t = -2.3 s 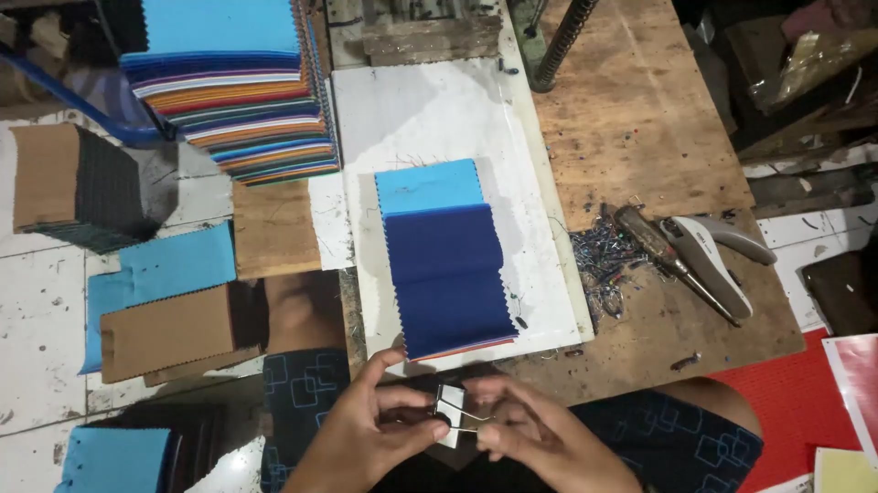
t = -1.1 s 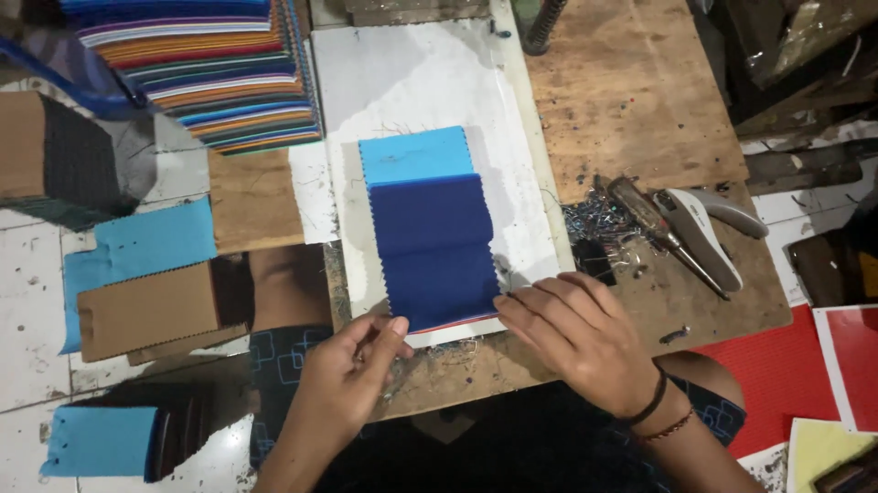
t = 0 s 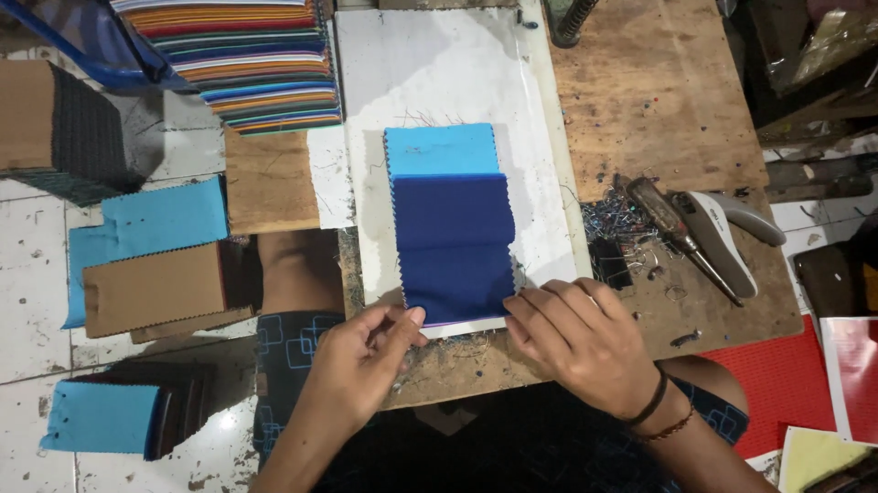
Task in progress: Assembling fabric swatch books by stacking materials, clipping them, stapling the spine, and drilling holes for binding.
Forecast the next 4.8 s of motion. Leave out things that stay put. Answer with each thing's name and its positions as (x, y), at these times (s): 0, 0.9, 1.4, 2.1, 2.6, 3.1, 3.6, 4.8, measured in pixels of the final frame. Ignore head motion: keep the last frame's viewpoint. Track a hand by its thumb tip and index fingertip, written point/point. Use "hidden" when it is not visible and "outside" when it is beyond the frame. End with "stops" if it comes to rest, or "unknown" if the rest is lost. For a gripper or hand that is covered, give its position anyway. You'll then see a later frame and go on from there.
black binder clip: (610, 263) (625, 266) (452, 359) (449, 355) (436, 356) (433, 364) (444, 354) (434, 360)
left hand: (420, 316)/(424, 348) (426, 312)/(421, 340) (443, 379)/(413, 318) (414, 319)/(419, 349) (431, 313)/(411, 343) (434, 310)/(404, 348) (435, 314)/(411, 346) (433, 321)/(422, 343)
right hand: (507, 313)/(511, 300) (636, 281)/(667, 302) (475, 383)/(447, 396) (465, 383)/(452, 402) (443, 382)/(452, 413) (442, 388)/(444, 415) (451, 375)/(456, 405) (453, 380)/(456, 415)

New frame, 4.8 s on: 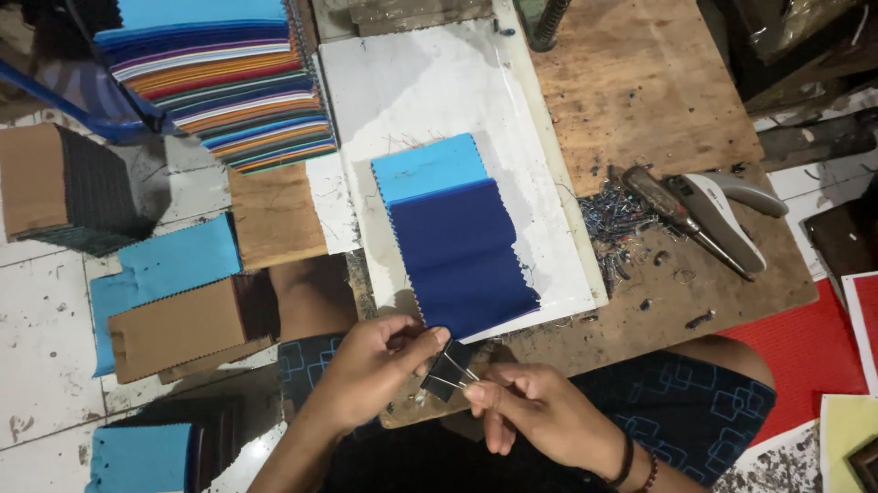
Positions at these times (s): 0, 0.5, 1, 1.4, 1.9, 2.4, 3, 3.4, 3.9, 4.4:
black binder clip: (449, 370) (468, 357) (492, 321) (489, 319) (499, 333) (499, 333) hidden hidden hidden hidden
blue fabric swatch book: (454, 238) (456, 238) (451, 242) (451, 240) (457, 243) (453, 245) (446, 249) (476, 264) (430, 255) (422, 257)
grey and white stapler: (723, 214) (723, 214) (723, 214) (723, 214) (723, 214) (761, 193) (701, 208) (547, 207) (455, 250) (453, 252)
left hand: (445, 331)/(437, 353) (447, 334)/(438, 361) (453, 338)/(438, 367) (452, 338)/(443, 358) (452, 234)/(398, 179) (425, 263)/(421, 242) (381, 173)/(376, 166) (368, 207)/(375, 208) (353, 226)/(348, 221) (353, 226)/(345, 224)
right hand: (471, 386)/(478, 419) (486, 370)/(488, 410) (507, 342)/(495, 378) (506, 334)/(486, 376) (594, 265)/(573, 279) (701, 196)/(669, 168) (726, 204)/(723, 192) (547, 203)/(523, 166) (437, 268)/(415, 221) (432, 273)/(416, 221)

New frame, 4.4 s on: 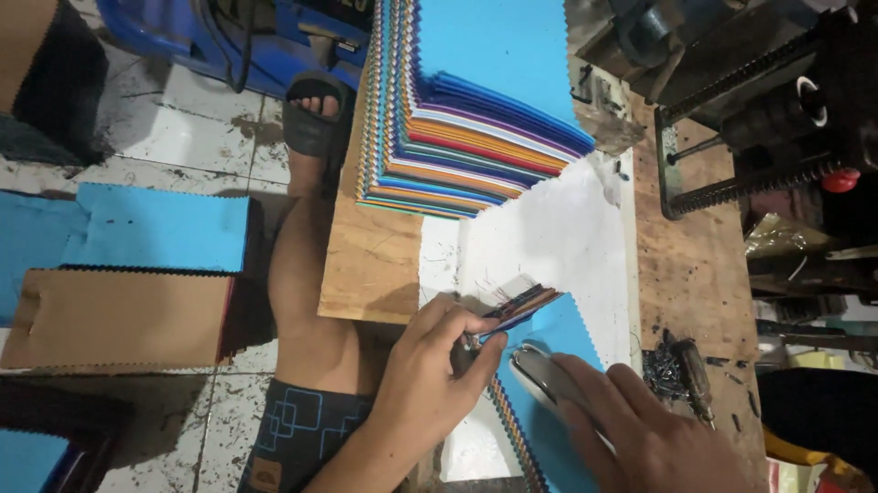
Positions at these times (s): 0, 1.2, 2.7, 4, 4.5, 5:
blue fabric swatch book: (546, 393) (576, 406) (580, 430) (562, 408) (563, 377) (572, 369)
grey and white stapler: (551, 383) (560, 387) (667, 419) (545, 371) (540, 364) (540, 362)
right hand: (568, 424)/(560, 357) (551, 409)/(543, 359) (666, 426)/(672, 369) (545, 386)/(552, 350) (537, 392)/(542, 332) (536, 394)/(532, 330)

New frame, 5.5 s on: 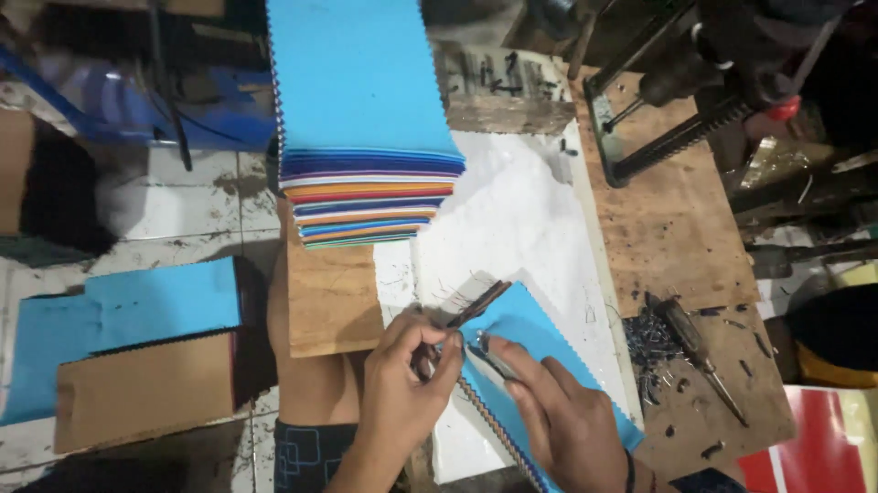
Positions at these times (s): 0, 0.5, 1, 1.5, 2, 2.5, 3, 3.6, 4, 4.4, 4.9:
black binder clip: hidden (616, 491) (616, 491) (571, 484) (538, 453) (535, 446) (484, 420) (477, 414) (481, 371) (488, 340) (494, 334)
blue fabric swatch book: (538, 374) (552, 408) (527, 391) (560, 361) (567, 343) (553, 337) (554, 329) (543, 324) (559, 310) (584, 296) (586, 289)
grey and white stapler: (495, 362) (667, 361) (685, 365) stops
left hand: (455, 339)/(445, 352) (467, 384)/(432, 339) (567, 467)/(465, 406) (591, 380)/(485, 314) (541, 372)/(465, 353) (564, 388)/(469, 353) (534, 366)/(479, 307) (510, 408)/(448, 368) (513, 359)/(458, 316) (501, 375)/(451, 317) (533, 370)/(542, 336)
right hand: (513, 385)/(497, 341) (714, 338)/(677, 300) (626, 369)/(608, 328) (633, 381)/(608, 348) (666, 326)/(657, 287) (613, 288)/(597, 248) (632, 437)/(627, 424) (584, 245)/(633, 266) (635, 264)/(617, 270) (640, 217)/(628, 192) (649, 186)/(632, 157)

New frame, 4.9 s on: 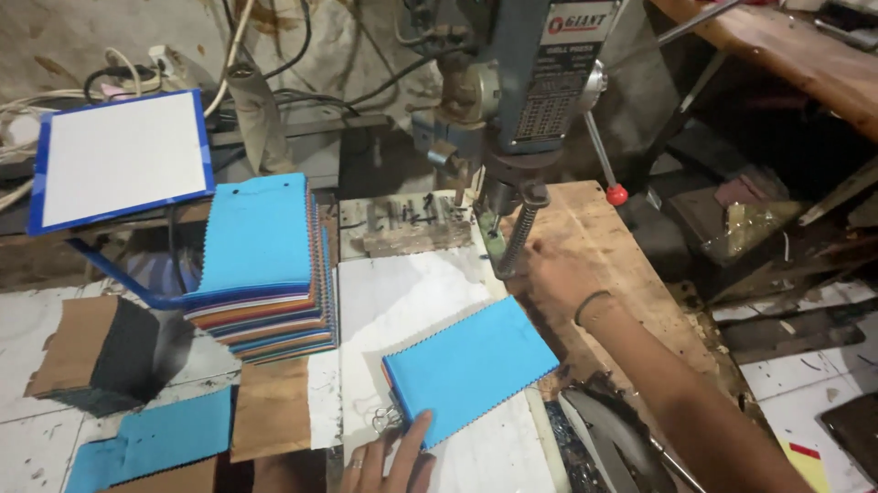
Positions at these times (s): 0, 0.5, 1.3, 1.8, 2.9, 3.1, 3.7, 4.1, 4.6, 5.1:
black binder clip: (386, 418) (383, 368) (366, 274) (364, 273) (365, 274) (365, 274) (363, 275) stops
blue fabric swatch book: (469, 368) (471, 343) (448, 271) stops
left hand: (431, 452)/(426, 415) (415, 410)/(421, 372) (397, 317)/(402, 284) (411, 320)/(386, 279) (409, 315)/(395, 287) (402, 309)/(398, 292) (395, 316)/(399, 292) (396, 319)/(399, 294) (451, 304)/(455, 283) (460, 315)/(442, 252)
right hand: (548, 273)/(528, 252) (535, 321)/(522, 324) (518, 257)/(505, 258) (514, 256)/(506, 251) (514, 256)/(508, 250) (512, 255)/(507, 253) (513, 256)/(512, 248) (515, 259)/(510, 248) (517, 257)/(508, 252) (514, 252)/(507, 255)

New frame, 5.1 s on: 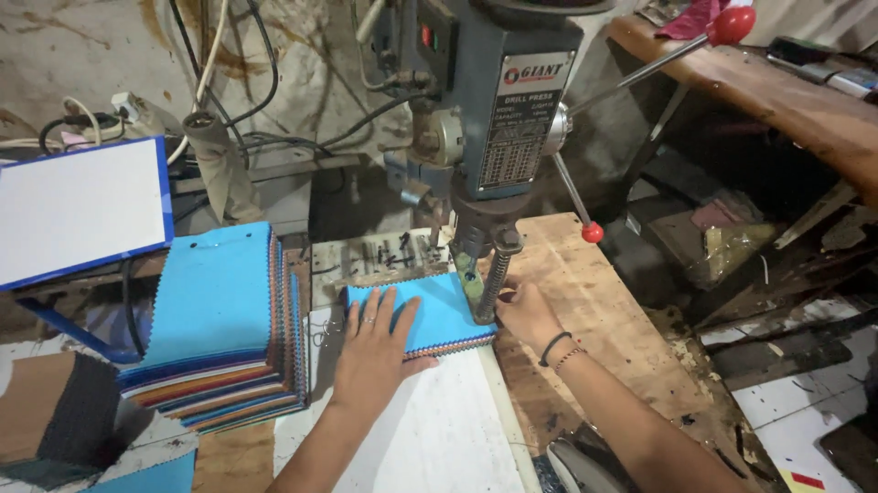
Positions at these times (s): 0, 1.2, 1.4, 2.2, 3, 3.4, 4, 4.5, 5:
drill press feed handle with red knobs: (565, 130) (566, 119) (574, 121) (582, 134) (569, 117) (569, 127) (563, 129) (562, 128) (544, 132)
left hand: (436, 366)/(414, 299) (433, 366)/(406, 299) (434, 366)/(409, 300) (444, 374)/(394, 288) (415, 374)/(371, 297) (416, 367)/(374, 296) (415, 369)/(370, 299) (416, 371)/(364, 300) (416, 371)/(372, 296)
right hand: (490, 296)/(483, 299) (597, 5)/(650, 28) (610, 51)/(609, 26) (549, 38)/(524, 56) outside/(659, 6) (729, 37)/(727, 61) (702, 93)/(666, 85) (606, 108)/(636, 145) (603, 110)/(635, 143)

